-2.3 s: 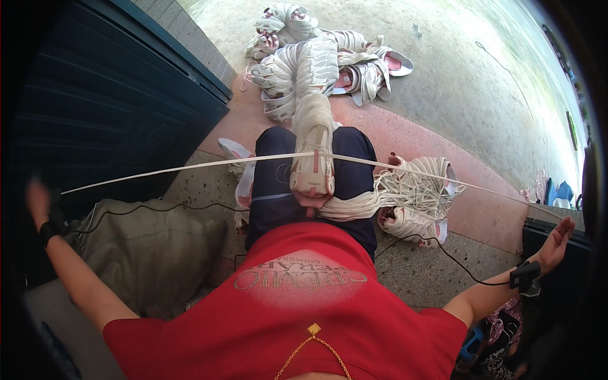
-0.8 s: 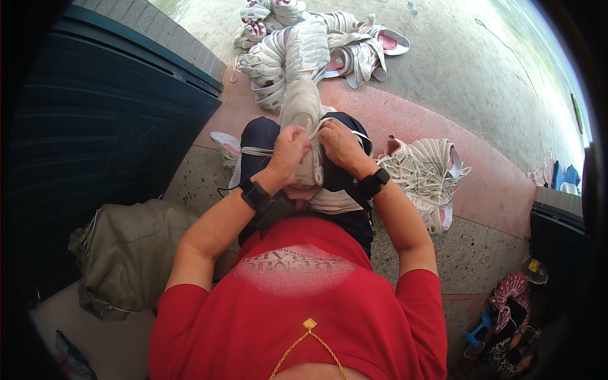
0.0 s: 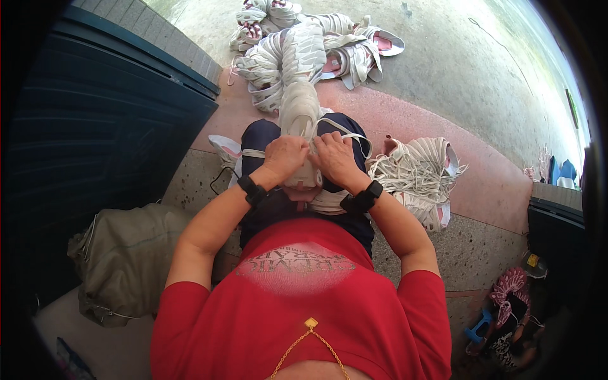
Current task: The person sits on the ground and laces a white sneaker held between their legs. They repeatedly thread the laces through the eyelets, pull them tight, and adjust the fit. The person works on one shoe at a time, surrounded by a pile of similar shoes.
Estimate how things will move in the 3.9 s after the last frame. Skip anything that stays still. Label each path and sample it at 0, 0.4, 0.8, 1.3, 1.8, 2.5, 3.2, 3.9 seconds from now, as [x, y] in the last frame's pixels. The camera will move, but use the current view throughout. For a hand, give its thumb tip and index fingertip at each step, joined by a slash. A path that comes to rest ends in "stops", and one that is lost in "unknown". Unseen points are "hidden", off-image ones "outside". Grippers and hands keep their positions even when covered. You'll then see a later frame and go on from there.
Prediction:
white shoelace: [310, 140] [312, 140] [300, 149] [292, 146] [298, 136] [297, 139] [302, 146] [311, 130]
left hand: [307, 146]/[302, 145] [312, 151]/[306, 149] [285, 161]/[282, 161] [281, 151]/[282, 152] [288, 140]/[287, 138] [285, 150]/[289, 143] [294, 159]/[300, 147] [307, 135]/[310, 132]
right hand: [315, 155]/[319, 146] [320, 152]/[320, 148] [298, 173]/[294, 166] [297, 146]/[304, 142] [299, 138]/[307, 139] [294, 150]/[300, 152] [308, 163]/[315, 166] [320, 126]/[309, 122]

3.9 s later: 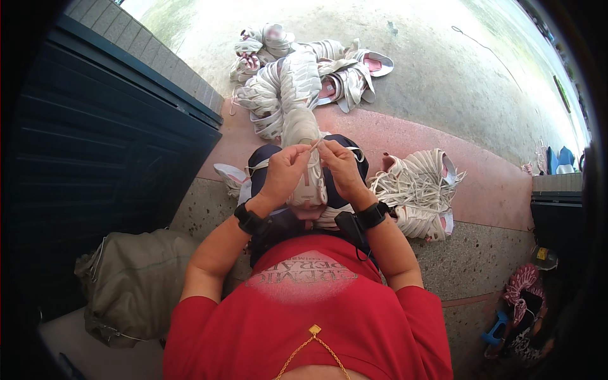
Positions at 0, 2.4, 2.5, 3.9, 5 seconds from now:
white shoelace: [313, 150] [329, 160] [330, 160] [298, 176] [304, 164]
left hand: [309, 154]/[312, 152] [321, 159]/[324, 152] [322, 159]/[325, 153] [92, 126]/[97, 127] [285, 168]/[286, 165]
right hand: [320, 145]/[310, 143] [561, 163]/[556, 154] [561, 163]/[556, 154] [577, 169]/[574, 164] [326, 166]/[327, 164]

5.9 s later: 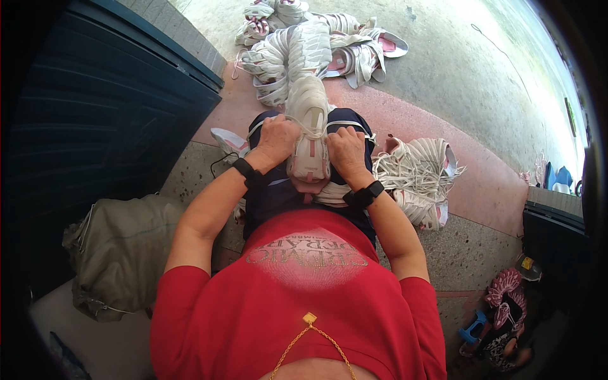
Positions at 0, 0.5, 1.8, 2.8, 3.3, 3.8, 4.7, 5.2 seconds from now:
white shoelace: [311, 134] [309, 137] [330, 145] [303, 136] [317, 138] [318, 141] [310, 139] [309, 138]
left hand: [294, 136]/[291, 135] [295, 147]/[294, 140] [306, 119]/[313, 112] [286, 134]/[285, 132] [299, 126]/[295, 125] [142, 51]/[150, 56] [286, 142]/[286, 139] [288, 141]/[287, 140]

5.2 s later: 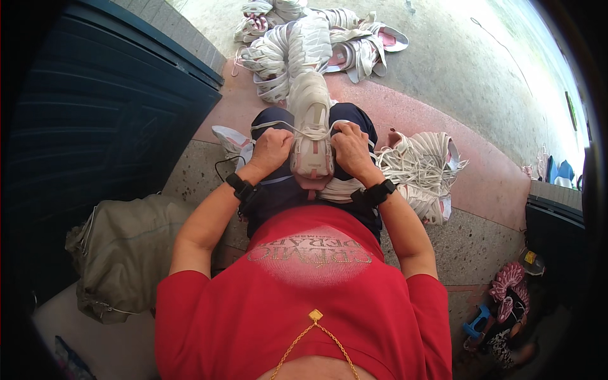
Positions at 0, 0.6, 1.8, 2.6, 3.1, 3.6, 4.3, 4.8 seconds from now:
white shoelace: [312, 134] [313, 135] [326, 128] [312, 132] [311, 133] [331, 133] [312, 137] [312, 137]
left hand: [291, 138]/[290, 136] [295, 139]/[291, 140] [327, 121]/[321, 117] [293, 135]/[290, 135] [276, 123]/[276, 119] [281, 53]/[290, 64] [290, 143]/[290, 146] [289, 144]/[286, 144]
right hand: [335, 142]/[336, 143] [334, 143]/[334, 142] [331, 145]/[329, 141] [312, 150]/[314, 148] [378, 103]/[384, 116] unknown

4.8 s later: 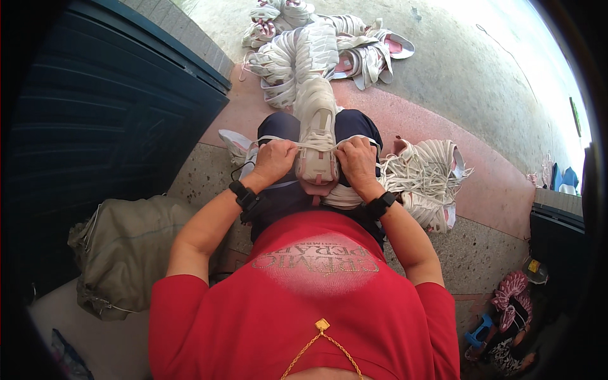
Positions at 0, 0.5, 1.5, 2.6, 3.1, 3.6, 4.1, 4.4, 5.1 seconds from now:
left hand: [295, 149]/[292, 149] [300, 148]/[297, 150] [305, 154]/[304, 153] [317, 155]/[317, 153] [321, 152]/[322, 142] [324, 160]/[322, 155] [316, 172]/[316, 167] [313, 174]/[317, 166] [306, 152]/[318, 138]
right hand: [337, 153]/[340, 151] [337, 153]/[340, 153] [340, 159]/[338, 152] [341, 140]/[349, 139] [328, 157]/[334, 147] [347, 145]/[346, 154] [331, 158]/[329, 155] [326, 153]/[324, 154] [339, 143]/[333, 133]

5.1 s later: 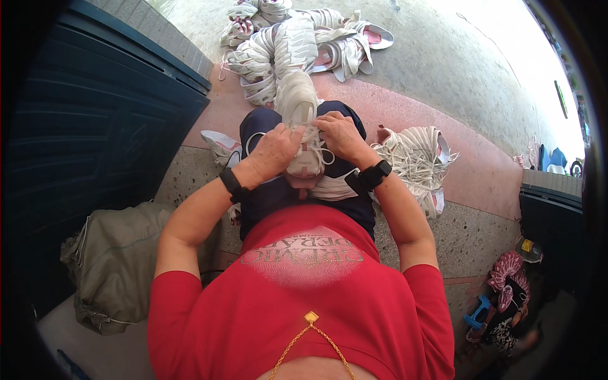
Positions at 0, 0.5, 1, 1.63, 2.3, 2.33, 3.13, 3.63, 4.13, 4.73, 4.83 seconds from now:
white shoelace: [306, 139] [295, 136] [288, 139] [300, 139] [305, 144] [304, 145] [301, 141] [300, 140] [300, 146] [306, 139] [312, 138]
left hand: [289, 146]/[300, 131] [251, 118]/[257, 121] [103, 114]/[106, 114] [277, 129]/[269, 129] [272, 120]/[274, 130] [256, 112]/[258, 121] [278, 152]/[278, 154] [280, 149]/[278, 150] [287, 160]/[282, 152] [324, 136]/[327, 121] [328, 136]/[330, 120]
right hand: [322, 135]/[315, 125] [327, 138]/[331, 138] [322, 150]/[322, 143] [338, 155]/[335, 159] [478, 189]/[477, 185] [476, 186]/[474, 183] [328, 158]/[328, 157] [323, 152]/[324, 148] [317, 159]/[324, 156] [320, 159]/[317, 151] [320, 160]/[317, 151]

